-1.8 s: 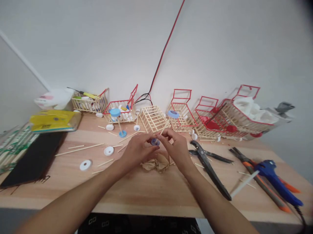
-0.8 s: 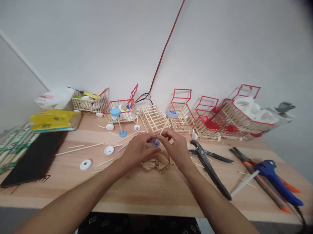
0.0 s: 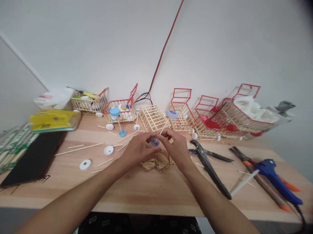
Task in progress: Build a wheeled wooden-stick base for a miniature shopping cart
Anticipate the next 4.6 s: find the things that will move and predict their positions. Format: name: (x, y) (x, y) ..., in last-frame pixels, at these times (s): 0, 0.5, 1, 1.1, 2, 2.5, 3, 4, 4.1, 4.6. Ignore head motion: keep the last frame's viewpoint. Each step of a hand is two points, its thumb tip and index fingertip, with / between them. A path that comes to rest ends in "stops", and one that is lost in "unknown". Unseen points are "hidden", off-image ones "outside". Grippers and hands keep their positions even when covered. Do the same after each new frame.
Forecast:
left hand: (160, 149)/(159, 138) (156, 145)/(158, 141) (159, 147)/(159, 138) (159, 147)/(159, 139) (157, 146)/(158, 142) (157, 146)/(156, 143) (156, 145)/(157, 143) (156, 137)/(155, 146) (156, 136)/(155, 146) (158, 139)/(156, 148)

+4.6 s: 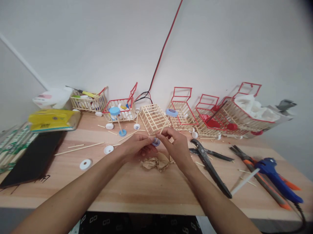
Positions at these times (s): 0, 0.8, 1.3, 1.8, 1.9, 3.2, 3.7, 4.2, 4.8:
wooden axle with two lavender-blue cap wheels: (163, 128) (162, 129) (161, 131) (158, 133) (157, 133) (162, 130) (163, 129) (165, 127) (169, 124)
left hand: (158, 138)/(157, 147) (157, 139)/(155, 148) (157, 134)/(154, 147) (159, 138)/(153, 152) (159, 138)/(152, 152) (160, 147)/(161, 142) (158, 138)/(160, 137) (158, 146)/(160, 138) (150, 135)/(154, 133)
right hand: (158, 134)/(158, 138) (157, 135)/(158, 140) (156, 137)/(158, 141) (153, 140)/(155, 144) (153, 140)/(154, 144) (157, 136)/(159, 141) (158, 134)/(160, 139) (159, 134)/(160, 139) (162, 131)/(162, 135)

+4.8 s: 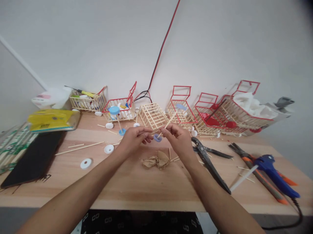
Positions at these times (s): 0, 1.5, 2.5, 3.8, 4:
wooden axle with two lavender-blue cap wheels: (169, 123) (170, 122) (171, 122) (160, 126) (160, 126)
left hand: (150, 133)/(154, 131) (150, 123)/(142, 134) (143, 132)/(141, 142) (158, 146)/(160, 140) (158, 147)/(159, 141)
right hand: (162, 129)/(162, 133) (164, 126)/(166, 132) (166, 128)/(165, 130) (158, 133)/(156, 138) (158, 134)/(157, 140)

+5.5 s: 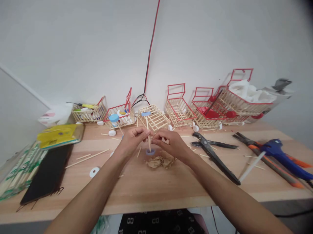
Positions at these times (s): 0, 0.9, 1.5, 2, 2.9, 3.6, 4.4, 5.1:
wooden axle with two lavender-blue cap wheels: (149, 134) (149, 134) (155, 138) (155, 138) (146, 129) (166, 122) (162, 124) (159, 127)
left hand: (151, 131)/(152, 136) (152, 131)/(154, 136) (157, 135)/(159, 141) (158, 135)/(160, 141) (151, 129)/(148, 134) (160, 138)/(157, 128) (162, 146)/(162, 138) (157, 139)/(157, 140)
right hand: (153, 141)/(153, 144) (160, 130)/(164, 134) (161, 128)/(156, 126) (166, 125)/(166, 127) (157, 133)/(153, 131) (160, 130)/(162, 133) (159, 132)/(162, 137) (157, 134)/(160, 139)

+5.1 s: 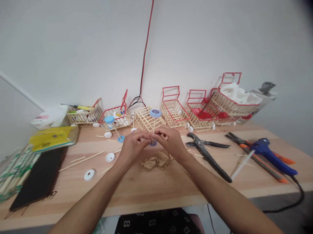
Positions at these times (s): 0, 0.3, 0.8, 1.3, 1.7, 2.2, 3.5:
wooden axle with two lavender-blue cap wheels: (154, 128) (155, 128) (162, 121) (164, 120) (159, 123) (158, 124) (155, 131)
left hand: (152, 140)/(152, 141) (151, 137)/(150, 139) (138, 125)/(136, 137) (150, 136)/(148, 143) (156, 146)/(155, 133) (156, 145)/(156, 137) (151, 138)/(149, 144)
right hand: (152, 135)/(155, 139) (153, 134)/(157, 140) (158, 128)/(161, 134) (159, 126)/(158, 130) (156, 131)/(152, 133) (155, 131)/(152, 133) (152, 134)/(154, 140)

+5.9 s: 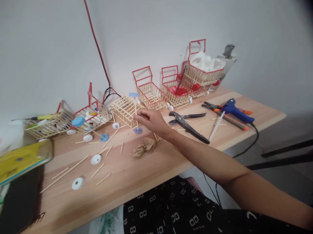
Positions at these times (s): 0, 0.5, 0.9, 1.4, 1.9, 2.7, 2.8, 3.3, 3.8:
wooden axle with two lavender-blue cap wheels: (136, 113) (136, 114) (136, 113) (135, 114) (132, 118) stops
right hand: (135, 117)/(139, 122) (135, 117)/(139, 121) (134, 117)/(137, 121) (133, 118)/(137, 123) (130, 123)/(133, 128) (129, 127)/(134, 131) stops

